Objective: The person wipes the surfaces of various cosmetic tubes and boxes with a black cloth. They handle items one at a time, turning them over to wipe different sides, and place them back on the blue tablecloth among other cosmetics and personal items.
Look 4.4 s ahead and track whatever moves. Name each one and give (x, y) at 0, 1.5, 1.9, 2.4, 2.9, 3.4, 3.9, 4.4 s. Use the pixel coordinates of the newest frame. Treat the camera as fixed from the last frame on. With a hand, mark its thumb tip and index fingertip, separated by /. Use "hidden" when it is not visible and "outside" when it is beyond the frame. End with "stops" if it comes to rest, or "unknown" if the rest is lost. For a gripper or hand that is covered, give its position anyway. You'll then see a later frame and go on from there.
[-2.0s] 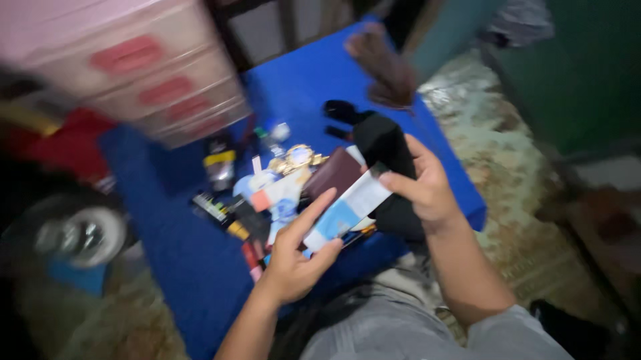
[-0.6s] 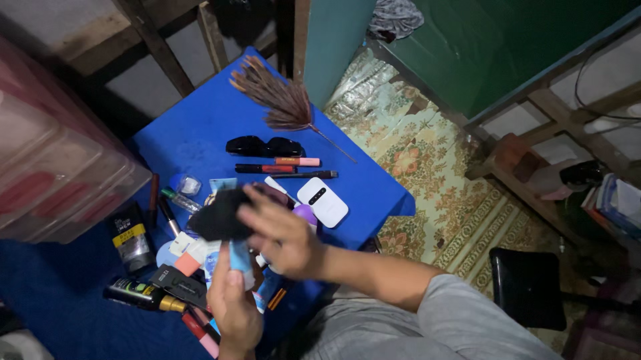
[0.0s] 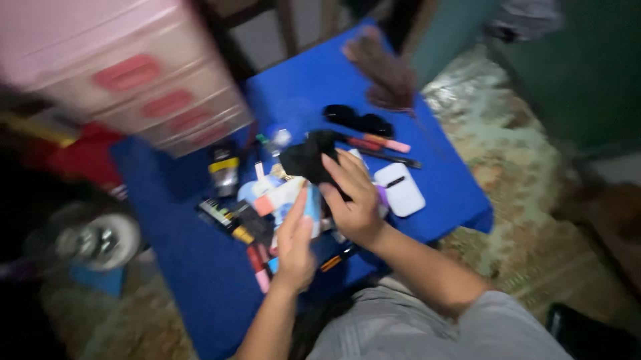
light blue and white cosmetic tube: (311, 200) (306, 210) (307, 220) (315, 204) (296, 183) (307, 220) (326, 199) (301, 188)
black cloth: (311, 160) (309, 171) (297, 192) (347, 171) (330, 174) (298, 194) (328, 154) (350, 159)
left hand: (306, 224)/(306, 197) (296, 220)/(306, 200) (298, 221)/(312, 202) (314, 235)/(306, 202) (293, 217)/(290, 187) (300, 223)/(311, 212) (317, 238)/(321, 202) (292, 219)/(292, 188)
right hand: (325, 189)/(323, 164) (324, 192)/(316, 165) (316, 203)/(307, 181) (353, 151)/(340, 131) (330, 182)/(337, 148) (317, 204)/(307, 181) (336, 155)/(329, 127) (340, 166)/(353, 131)

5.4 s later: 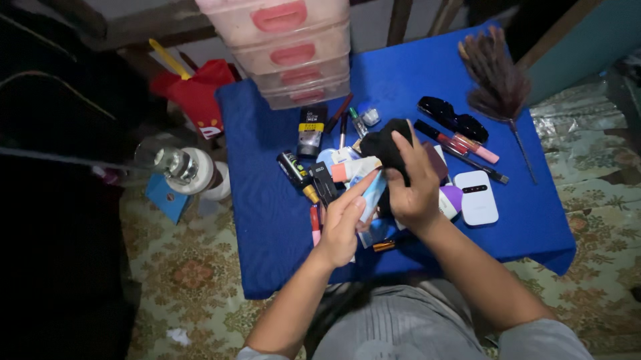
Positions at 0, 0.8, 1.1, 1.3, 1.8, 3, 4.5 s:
light blue and white cosmetic tube: (375, 190) (363, 196) (370, 195) (387, 179) (367, 164) (365, 198) (405, 197)
black cloth: (387, 148) (363, 170) (370, 165) (411, 159) (427, 152) (365, 170) (446, 166)
left hand: (359, 204)/(373, 184) (354, 198)/(371, 193) (360, 203)/(375, 185) (372, 214)/(380, 184) (353, 200)/(355, 169) (359, 203)/(372, 180) (383, 221)/(395, 190)
right hand: (385, 175)/(392, 144) (380, 185)/(382, 156) (383, 177)/(385, 152) (416, 145)/(415, 111) (415, 162)/(449, 120) (383, 183)/(378, 154) (437, 174)/(440, 144)

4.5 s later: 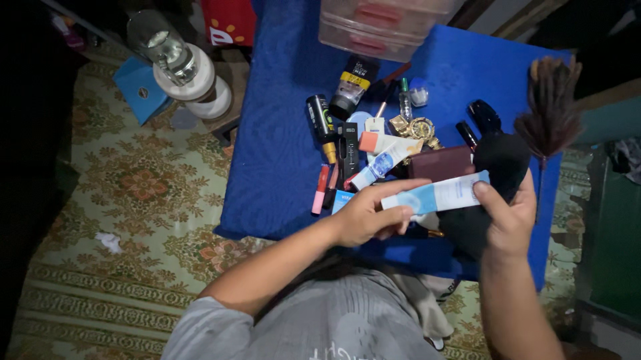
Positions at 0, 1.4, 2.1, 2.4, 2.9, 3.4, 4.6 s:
light blue and white cosmetic tube: (437, 196) (408, 191) (422, 180) (447, 132) (400, 183) (424, 135) (440, 125)
black cloth: (491, 180) (432, 159) (480, 170) (412, 163) (428, 154) (399, 158) (406, 157)
left hand: (409, 213)/(428, 186) (412, 199)/(429, 170) (399, 208)/(415, 176) (399, 186)/(408, 174) (395, 199)/(407, 173) (381, 183)/(391, 172) (391, 177)/(414, 142)
right hand: (479, 185)/(493, 156) (437, 181)/(455, 154) (472, 160)/(492, 134) (416, 205)/(427, 172) (421, 173)/(452, 149) (406, 181)/(418, 163) (419, 178)/(441, 145)

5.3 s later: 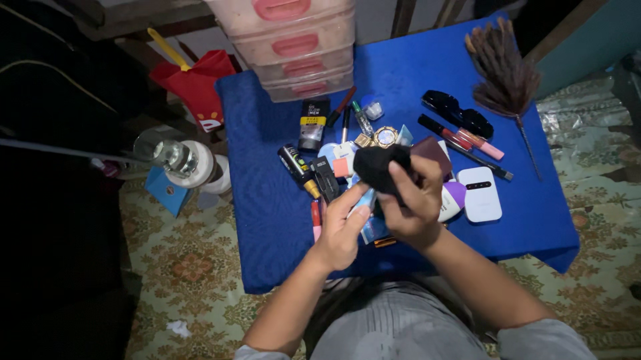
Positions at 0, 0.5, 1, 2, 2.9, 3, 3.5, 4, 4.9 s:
light blue and white cosmetic tube: (368, 197) (373, 195) (375, 210) (371, 258) (360, 199) (353, 245) (369, 253) (383, 220) (369, 203)
black cloth: (381, 166) (385, 162) (397, 160) (376, 239) (340, 238) (361, 211) (393, 186) (416, 211) (380, 168)
left hand: (366, 208)/(377, 179) (369, 211)/(376, 182) (369, 233)/(379, 196) (367, 274)/(377, 236) (342, 255)/(354, 232) (352, 264)/(359, 226) (367, 277)/(370, 242) (375, 252)/(374, 211) (363, 218)/(372, 194)
right hand: (382, 187)/(391, 166) (402, 181)/(402, 155) (405, 180)/(412, 149) (390, 249)/(397, 246) (358, 255)/(355, 245) (377, 231)/(377, 210) (403, 200)/(405, 170) (408, 205)/(410, 175) (385, 193)/(392, 160)

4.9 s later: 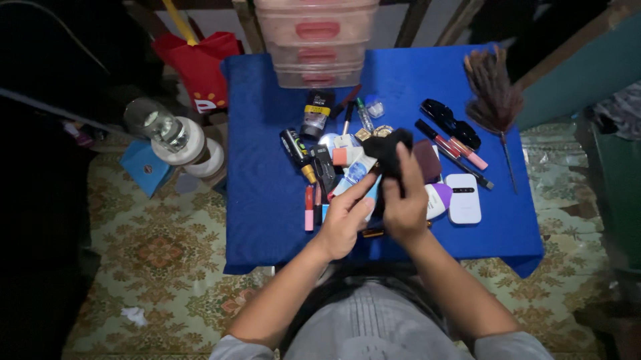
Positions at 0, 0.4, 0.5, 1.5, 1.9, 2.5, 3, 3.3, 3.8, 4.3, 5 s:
light blue and white cosmetic tube: (373, 190) (387, 192) (385, 192) (369, 193) (376, 187) (385, 188) (381, 150) (368, 200) (380, 191) (383, 179) (365, 193)
black cloth: (389, 155) (404, 163) (411, 184) (379, 166) (394, 147) (417, 175) (354, 183) (373, 171) (402, 147) (420, 176) (376, 167)
left hand: (367, 203)/(375, 182) (380, 222)/(386, 183) (375, 226)/(381, 186) (370, 202)/(378, 189) (369, 209)/(375, 179) (372, 225)/(372, 183) (354, 194)/(365, 181) (369, 204)/(379, 181) (375, 217)/(379, 189) (378, 211)/(370, 170) (372, 199)/(379, 175)
right hand: (390, 180)/(401, 148) (414, 156)/(411, 130) (417, 167)/(409, 141) (391, 188)/(396, 158) (399, 164)/(408, 138) (415, 167)/(426, 128) (373, 208)/(366, 184) (380, 195)/(381, 172) (406, 160)/(411, 134) (413, 167)/(422, 135) (386, 192)/(388, 166)

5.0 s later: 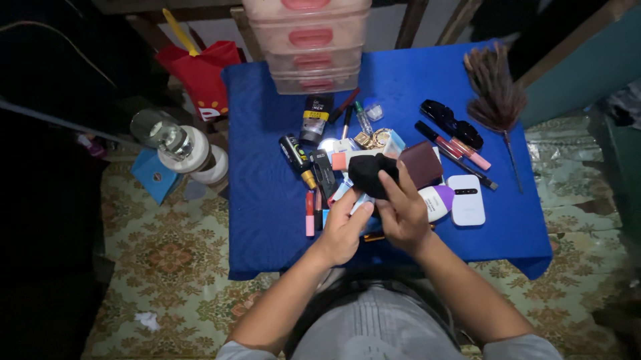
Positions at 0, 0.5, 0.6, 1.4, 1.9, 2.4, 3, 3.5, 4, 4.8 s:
light blue and white cosmetic tube: (363, 200) (373, 201) (364, 207) (381, 196) (371, 164) (370, 195) (408, 161) (422, 167) (400, 174) (327, 54)
black cloth: (372, 174) (394, 164) (371, 180) (420, 171) (394, 184) (387, 171) (442, 204) (454, 209) (435, 213) (430, 220)
translucent plastic drawer with pink handle: (311, 38) (311, 38) (311, 38) (311, 38) (311, 38) (311, 38) (311, 38) (313, 35) (314, 110) (314, 110)
left hand: (368, 206)/(377, 182) (378, 216)/(381, 183) (371, 214)/(380, 192) (366, 225)/(369, 183) (351, 195)/(360, 167) (367, 212)/(377, 183) (350, 140)/(361, 118) (315, 49)/(313, 46) (336, 161)/(338, 138) (324, 88)/(321, 75)
right hand: (383, 198)/(383, 173) (401, 183)/(406, 156) (389, 195)/(383, 174) (417, 168)/(412, 135) (399, 193)/(410, 159) (397, 185)/(402, 155) (452, 169)/(453, 150) (466, 178)/(467, 162) (441, 181)/(440, 165) (437, 191)/(437, 176)

